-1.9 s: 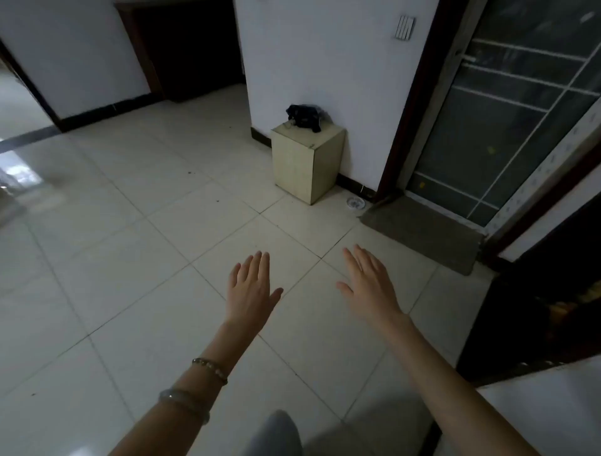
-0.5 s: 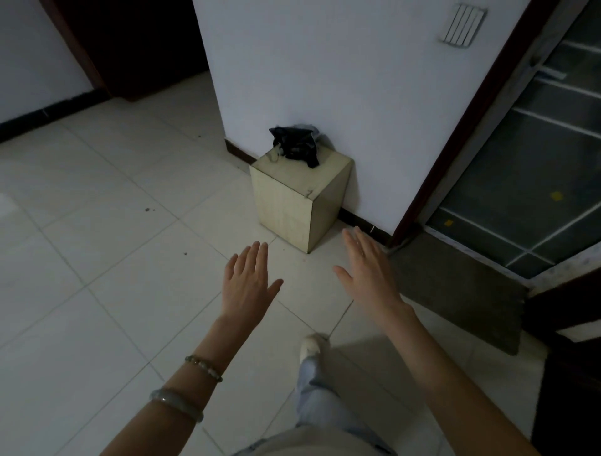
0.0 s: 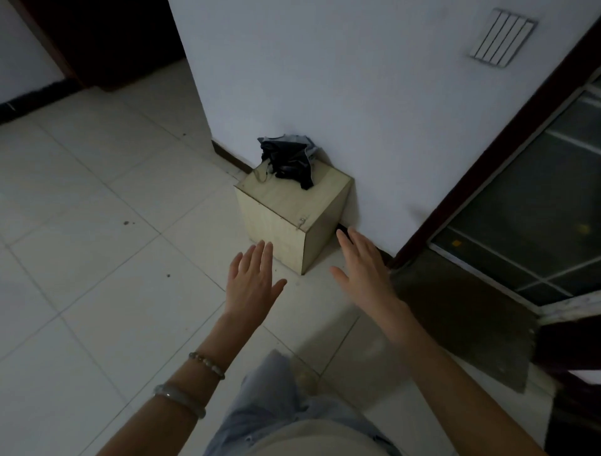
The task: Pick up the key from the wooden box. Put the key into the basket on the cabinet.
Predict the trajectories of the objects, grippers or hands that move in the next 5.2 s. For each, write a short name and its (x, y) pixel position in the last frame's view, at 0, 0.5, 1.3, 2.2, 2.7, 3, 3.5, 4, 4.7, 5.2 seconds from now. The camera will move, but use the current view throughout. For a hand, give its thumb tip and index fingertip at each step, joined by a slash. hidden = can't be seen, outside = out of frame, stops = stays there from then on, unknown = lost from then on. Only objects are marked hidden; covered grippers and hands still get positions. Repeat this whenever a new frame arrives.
silver key: (300, 223) (300, 223) (300, 223) (300, 224) (297, 187) (280, 140) (256, 109) (217, 104) (92, 49) (59, 15)
left hand: (286, 277)/(266, 240) (286, 200)/(273, 172) (285, 185)/(277, 164) (291, 228)/(285, 211) (282, 207)/(277, 188) (260, 170)/(251, 148) (230, 154)/(207, 130) (191, 148)/(160, 125) (76, 91)/(45, 67) (46, 50)/(19, 27)
right hand: (331, 265)/(340, 227) (316, 184)/(323, 162) (316, 177)/(319, 171) (301, 219)/(304, 218) (298, 186)/(298, 184) (284, 136)/(281, 135) (256, 99)/(254, 103) (216, 92)/(214, 95) (93, 40)/(87, 39) (61, 8)/(55, 6)

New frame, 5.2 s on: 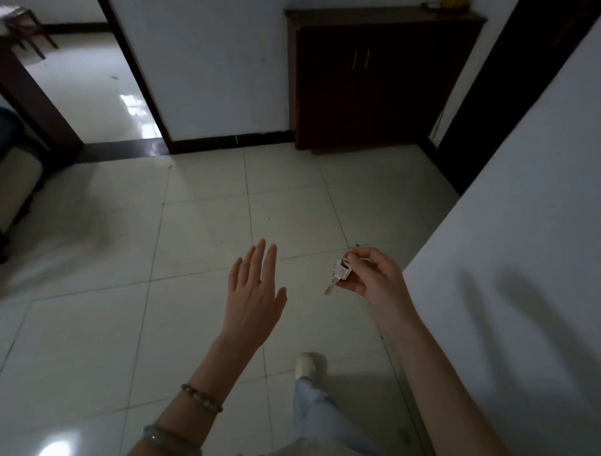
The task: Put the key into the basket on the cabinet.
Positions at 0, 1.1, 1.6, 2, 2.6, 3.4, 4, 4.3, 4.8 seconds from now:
silver key: (339, 274) (331, 82) (358, 61) (390, 39) (419, 24) (447, 4) outside outside (450, 5)
left hand: (283, 290)/(269, 247) (304, 95)/(299, 72) (332, 75)/(330, 55) (368, 47)/(366, 30) (404, 27)/(404, 13) (432, 8)/outside (448, 1)/outside stops
right hand: (348, 258)/(343, 260) (336, 71)/(332, 68) (362, 53)/(360, 50) (395, 31)/(393, 28) (423, 18)/(421, 16) outside outside outside outside

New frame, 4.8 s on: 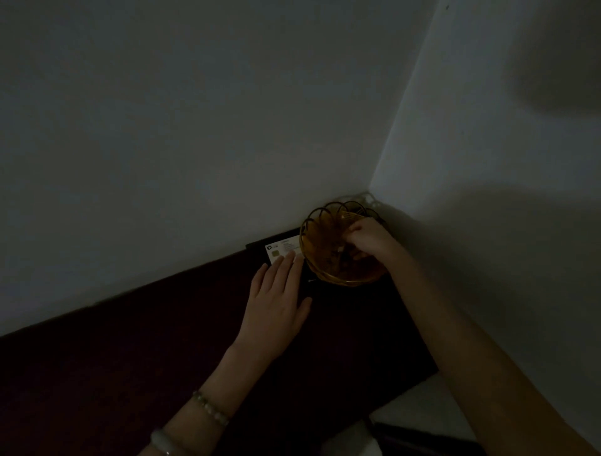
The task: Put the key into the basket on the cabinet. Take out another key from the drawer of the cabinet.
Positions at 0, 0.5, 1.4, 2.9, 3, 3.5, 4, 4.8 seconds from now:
left hand: (306, 299)/(297, 258) (315, 308)/(307, 265) outside unknown
right hand: (345, 237)/(340, 244) (359, 251)/(362, 231) outside/(165, 453) unknown

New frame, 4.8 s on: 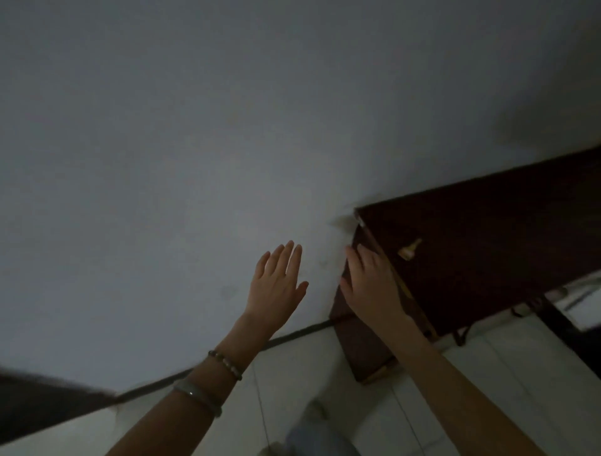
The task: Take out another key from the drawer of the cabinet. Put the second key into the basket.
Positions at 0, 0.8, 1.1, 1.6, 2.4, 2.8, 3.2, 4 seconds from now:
brass key: (409, 250) (409, 250) (411, 249) (420, 264) (532, 439) outside outside outside
left hand: (306, 282)/(295, 246) (390, 263)/(400, 238) (385, 271)/(395, 242) (384, 274)/(399, 241) (488, 376)/(524, 348) outside outside outside
right hand: (343, 276)/(351, 247) (410, 261)/(408, 249) (410, 254)/(405, 248) (437, 252)/(431, 248) (574, 441)/(566, 434) outside outside outside

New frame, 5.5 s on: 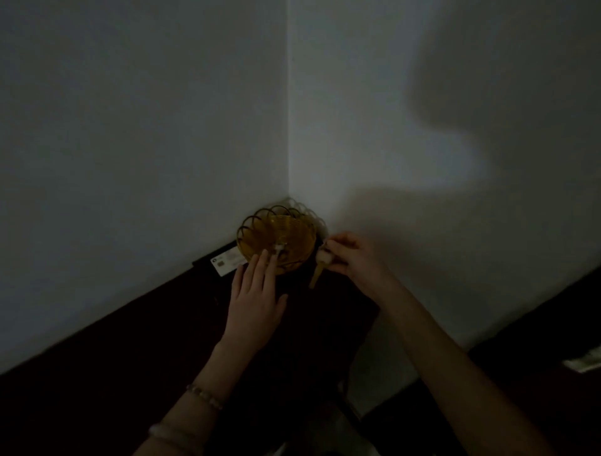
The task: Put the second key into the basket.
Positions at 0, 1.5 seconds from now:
brass key: (321, 262) (282, 244)
left hand: (283, 300)/(271, 259) (266, 292)/(246, 257)
right hand: (326, 244)/(324, 244) (302, 234)/(293, 221)

